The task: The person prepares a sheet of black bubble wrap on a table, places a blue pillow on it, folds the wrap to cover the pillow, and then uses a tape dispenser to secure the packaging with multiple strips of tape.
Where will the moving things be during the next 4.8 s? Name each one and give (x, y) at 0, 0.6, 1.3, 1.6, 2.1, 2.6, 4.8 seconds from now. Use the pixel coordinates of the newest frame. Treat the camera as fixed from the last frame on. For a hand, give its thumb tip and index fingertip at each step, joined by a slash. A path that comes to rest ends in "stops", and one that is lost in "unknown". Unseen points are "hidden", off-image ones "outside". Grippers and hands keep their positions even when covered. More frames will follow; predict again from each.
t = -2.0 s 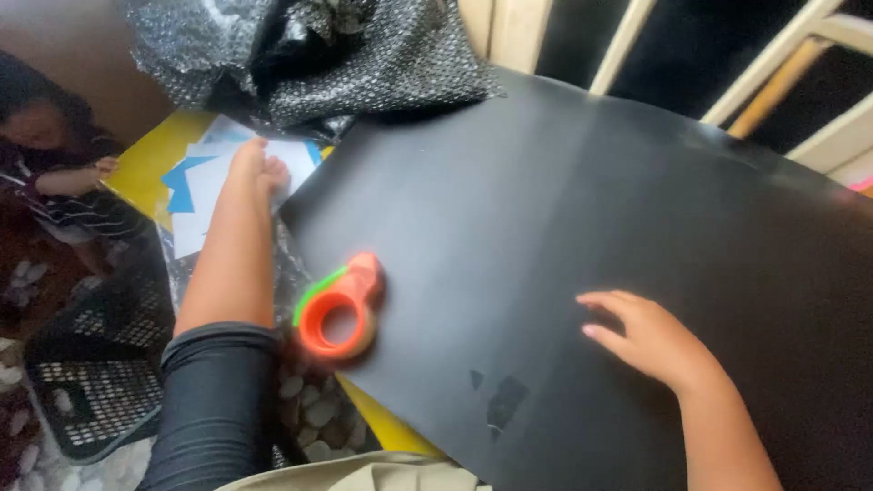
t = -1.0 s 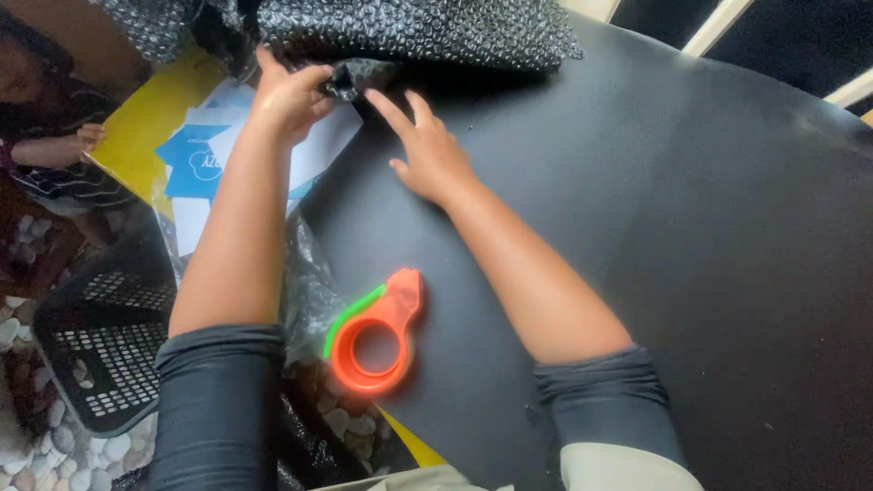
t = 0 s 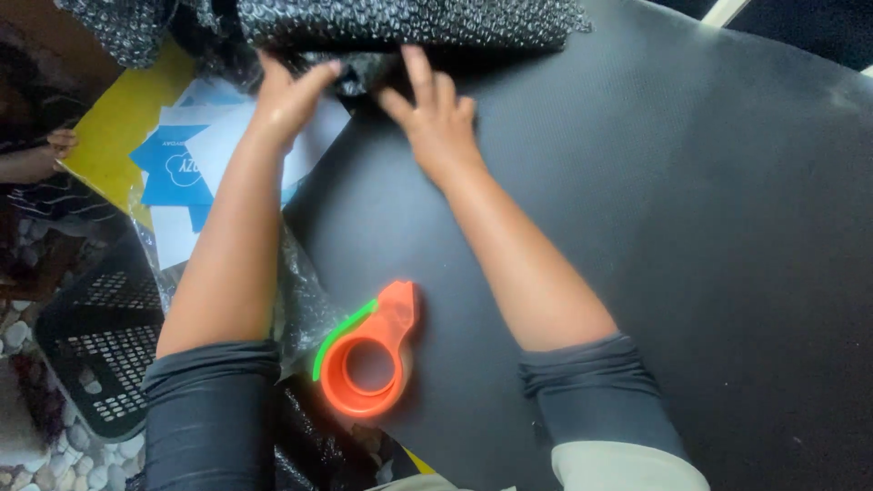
black bubble wrap sheet: (348, 71) (291, 69) (314, 57) (314, 55) (337, 59) (364, 104) hidden
left hand: (336, 67)/(276, 33) (249, 99)/(224, 104) (311, 67)/(295, 66) (315, 66)/(296, 75) (342, 65)/(337, 66) (382, 128)/(378, 116) (325, 56)/(328, 28)
right hand: (418, 119)/(380, 86) (423, 120)/(371, 59) (425, 113)/(385, 43) (430, 120)/(390, 45) (431, 102)/(410, 34) (419, 92)/(415, 42) unknown

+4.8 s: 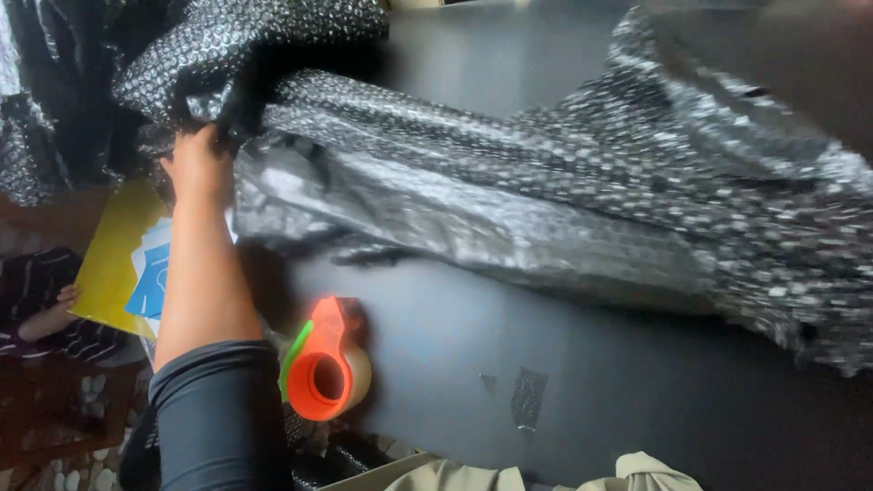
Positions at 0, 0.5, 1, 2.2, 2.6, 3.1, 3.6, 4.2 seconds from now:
black bubble wrap sheet: hidden hidden hidden outside (740, 323) (594, 260) (817, 453) (644, 307)
left hand: (228, 152)/(222, 131) (249, 165)/(250, 150) (293, 207)/(276, 182) (275, 121)/(275, 101) (302, 235)/(264, 209) (286, 283)/(248, 254) (208, 265)/(201, 232) (165, 340)/(144, 345)

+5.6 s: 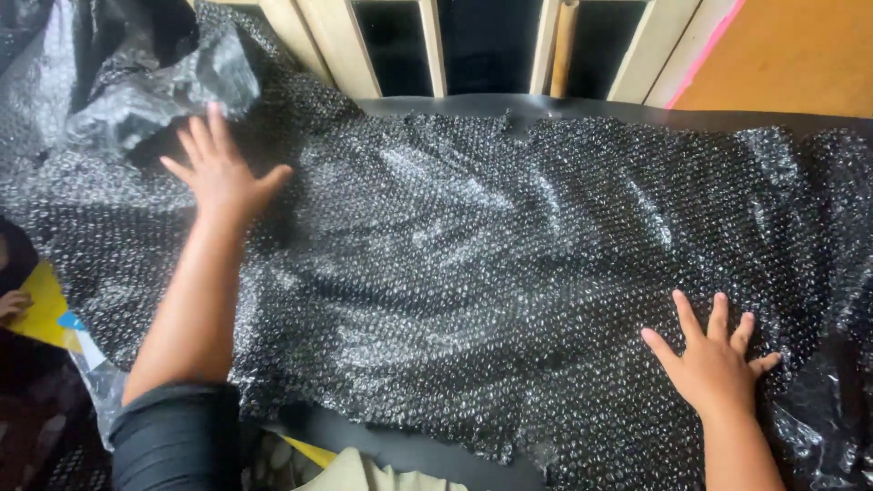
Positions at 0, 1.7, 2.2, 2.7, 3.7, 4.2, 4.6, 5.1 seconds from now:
black bubble wrap sheet: (457, 273) (428, 290) (428, 290) (428, 290) (245, 270) (248, 255) (175, 278) (279, 277)
blue pillow in a bag with handles: hidden outside (824, 401) (564, 278) (536, 282) (515, 261) (512, 259) (513, 273)
left hand: (294, 171)/(209, 105) (554, 269)/(577, 297) (587, 382)/(564, 331) (301, 271)/(312, 233) (165, 267)/(136, 271) (139, 260)/(134, 267) (51, 218)/(35, 213) (353, 374)/(372, 364)
right hand: (646, 328)/(680, 292) (653, 457)/(679, 453) unknown

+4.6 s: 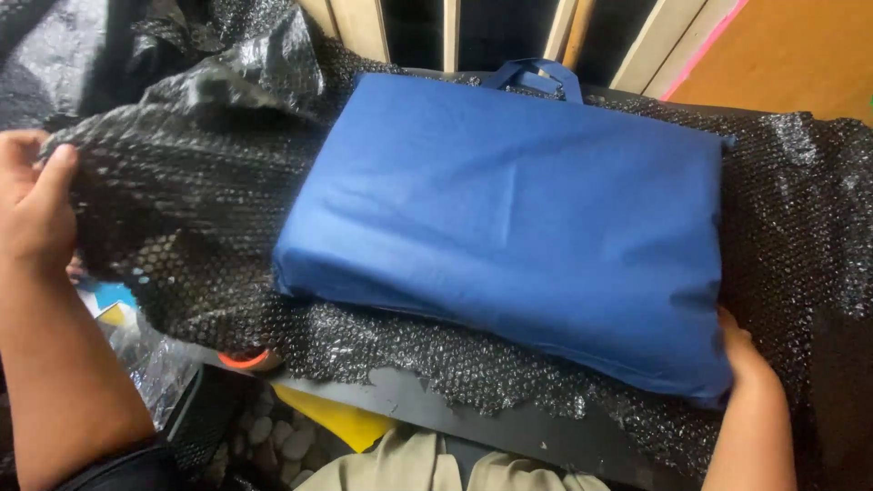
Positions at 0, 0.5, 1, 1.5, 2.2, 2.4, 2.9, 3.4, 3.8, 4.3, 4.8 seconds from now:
black bubble wrap sheet: (245, 218) (354, 220) (343, 236) (381, 195) (386, 201) (388, 202) (399, 236) (400, 241) (387, 232) (369, 221) (372, 222)
blue pillow in a bag with handles: (511, 229) (525, 237) (568, 237) stops
left hand: (74, 156)/(54, 149) (415, 316)/(434, 306) (447, 391)/(469, 353) (280, 333)/(271, 278) (319, 398)/(328, 403) (320, 394)/(311, 381) (338, 406)/(337, 337) (283, 348)/(262, 303) (247, 358)/(244, 338) (535, 383)/(587, 341) (623, 350)/(691, 317)
right hand: (724, 302)/(722, 304) (704, 303)/(709, 290) (351, 161)/(342, 112) (444, 142)/(468, 122) (447, 193)/(462, 118) (455, 181)/(457, 112) (472, 302)/(461, 307) (563, 353)/(551, 332) (801, 397)/(835, 389) outside outside

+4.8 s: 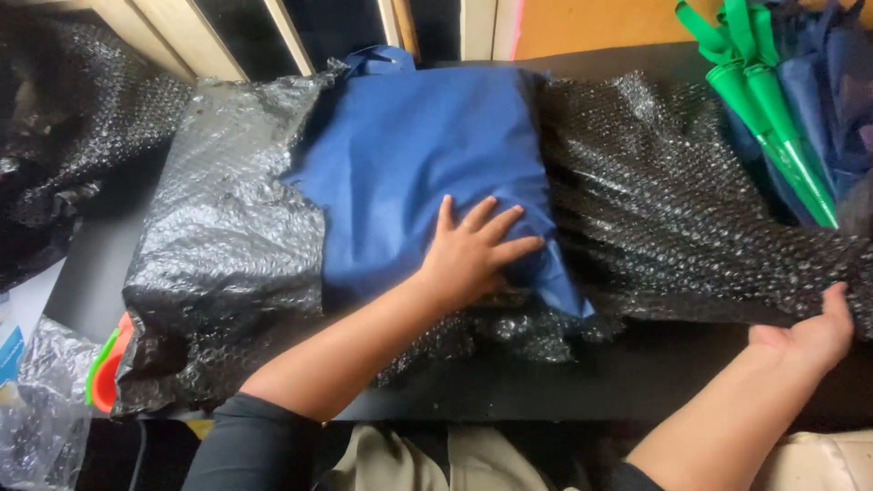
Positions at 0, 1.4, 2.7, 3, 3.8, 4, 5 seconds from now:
black bubble wrap sheet: (266, 239) (361, 281) (353, 231) (362, 233) (341, 212) (362, 220) (353, 234)
blue pillow in a bag with handles: (423, 184) (423, 184) (423, 184) (423, 184) (423, 184) (423, 184) (338, 223)
left hand: (501, 289)/(539, 239) (352, 273)/(342, 282) (326, 226)/(310, 163) (330, 219)/(311, 159) (337, 266)/(368, 213) (335, 262)/(368, 212) (217, 240)/(183, 194)
right hand: (839, 277)/(823, 258) (539, 338)/(498, 309) (333, 62)/(335, 53) (342, 118)/(343, 105) (452, 12)/outside (505, 69)/(515, 65) (500, 107)/(505, 117)

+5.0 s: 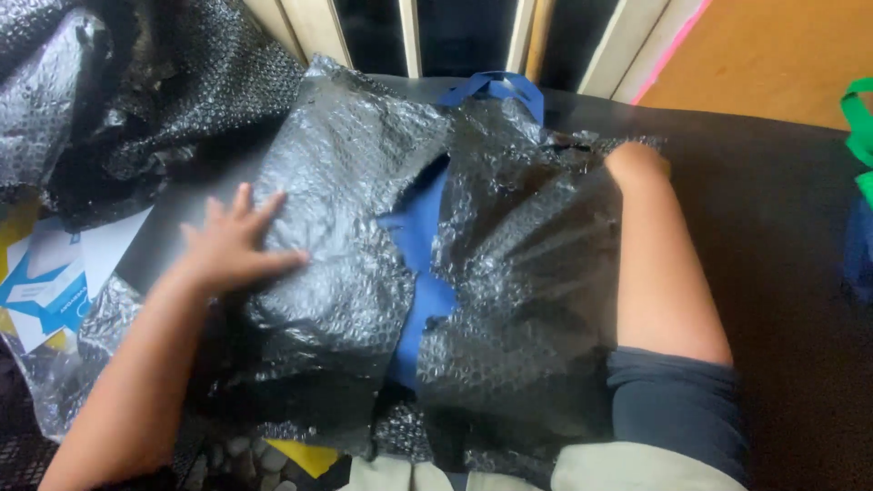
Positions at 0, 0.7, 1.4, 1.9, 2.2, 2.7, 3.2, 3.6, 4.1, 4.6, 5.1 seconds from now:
black bubble wrap sheet: (436, 266) (468, 328) (445, 298) (453, 295) (472, 296) (474, 294) (465, 300) (465, 290) (458, 292) (455, 286) (458, 279)
blue pillow in a bag with handles: (426, 252) (461, 257) stops
left hand: (308, 251)/(282, 189) (406, 336)/(422, 234) (429, 340)/(436, 248) (418, 279)/(427, 224) (462, 221)/(463, 182) (459, 188)/(458, 187) (421, 314)/(440, 221) (441, 282)/(451, 236) (436, 258)/(442, 206) (453, 307)/(462, 230) (452, 304)/(463, 232)
right hand: (623, 163)/(622, 173) (522, 327)/(551, 257) (515, 219)/(508, 214) (524, 242)/(515, 241) (523, 242)/(513, 242) (521, 245)/(511, 246) (514, 246)/(510, 239) (475, 234)/(471, 224) (454, 266)/(442, 245) (484, 235)/(476, 215) (708, 166)/(707, 174)

